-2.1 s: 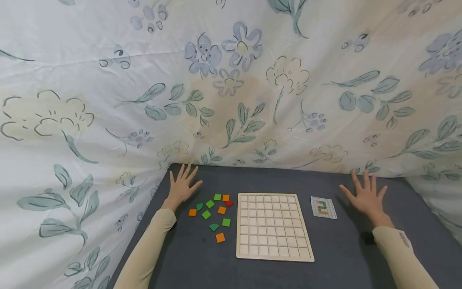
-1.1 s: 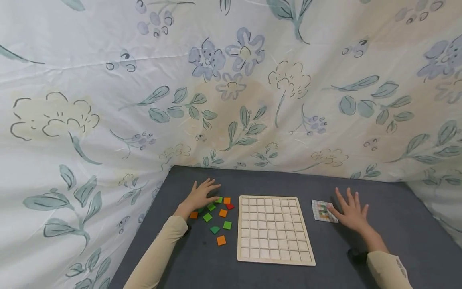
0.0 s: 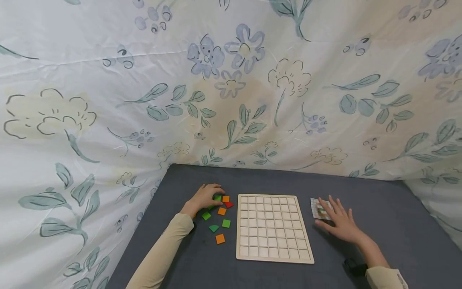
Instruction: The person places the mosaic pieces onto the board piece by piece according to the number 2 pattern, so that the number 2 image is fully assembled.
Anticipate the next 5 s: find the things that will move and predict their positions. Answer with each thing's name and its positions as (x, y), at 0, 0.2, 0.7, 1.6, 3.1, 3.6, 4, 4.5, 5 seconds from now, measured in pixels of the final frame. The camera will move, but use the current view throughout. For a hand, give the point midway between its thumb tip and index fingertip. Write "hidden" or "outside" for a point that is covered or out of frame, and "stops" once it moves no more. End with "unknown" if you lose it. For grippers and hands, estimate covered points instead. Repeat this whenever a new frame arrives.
orange square mosaic tile: (226, 198) (226, 198) (226, 198) (226, 196) (242, 199) (251, 201) (256, 204) (259, 205) (261, 205)
left hand: (225, 200) (225, 201) (225, 200) (226, 198) (242, 201) (251, 201) (256, 205) (259, 206) (260, 207)
right hand: (321, 210) (320, 214) (318, 222) (310, 234) (306, 240) stops

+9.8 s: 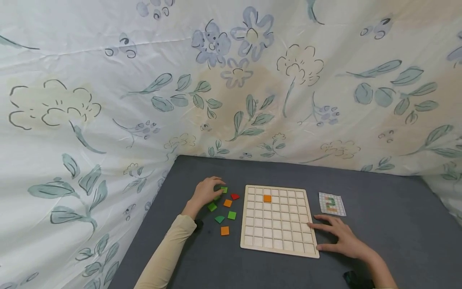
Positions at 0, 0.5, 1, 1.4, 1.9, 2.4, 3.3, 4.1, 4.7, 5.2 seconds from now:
light green square mosaic tile: (224, 189) (224, 190) (224, 190) (224, 189) (227, 188) (233, 187) (247, 188) (259, 190) (266, 193) (272, 197)
left hand: (226, 189) (225, 190) (224, 192) (224, 191) (226, 190) (233, 190) (247, 190) (259, 192) (267, 195) (272, 198)

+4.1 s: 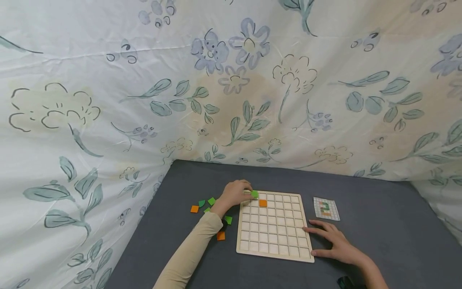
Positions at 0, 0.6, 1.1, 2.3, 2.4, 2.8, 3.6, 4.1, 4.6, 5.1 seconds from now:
light green square mosaic tile: (255, 194) (261, 197) (268, 201) (271, 204) stops
left hand: (255, 196) (262, 199) (268, 202) (272, 206) (272, 206) (270, 205) (259, 202) (251, 199) (244, 198) (235, 198)

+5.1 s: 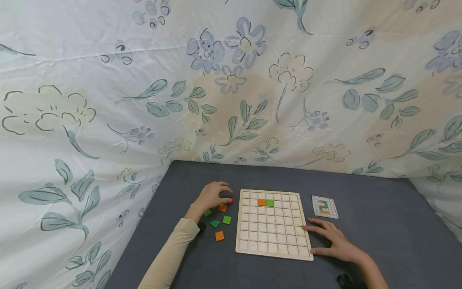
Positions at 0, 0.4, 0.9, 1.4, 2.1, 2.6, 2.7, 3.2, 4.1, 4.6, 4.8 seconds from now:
dark green quarter-round mosaic tile: (200, 203) (200, 203) (200, 203) (200, 203) (200, 203) (202, 203) (202, 203) (204, 203) (208, 200) (218, 201) (223, 200)
left hand: (233, 198) (226, 198) (217, 200) (208, 202) (200, 201) (202, 202) (203, 202) (205, 203) (208, 203) (219, 202) (223, 203)

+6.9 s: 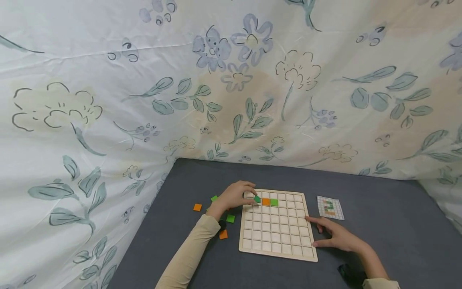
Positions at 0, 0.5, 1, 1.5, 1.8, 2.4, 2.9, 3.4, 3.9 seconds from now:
dark green quarter-round mosaic tile: (257, 199) (262, 200) (270, 198) (276, 200) (279, 200) (283, 203) stops
left hand: (258, 201) (263, 202) (270, 199) (276, 201) (279, 201) (284, 204) (284, 205) (282, 205) (280, 204)

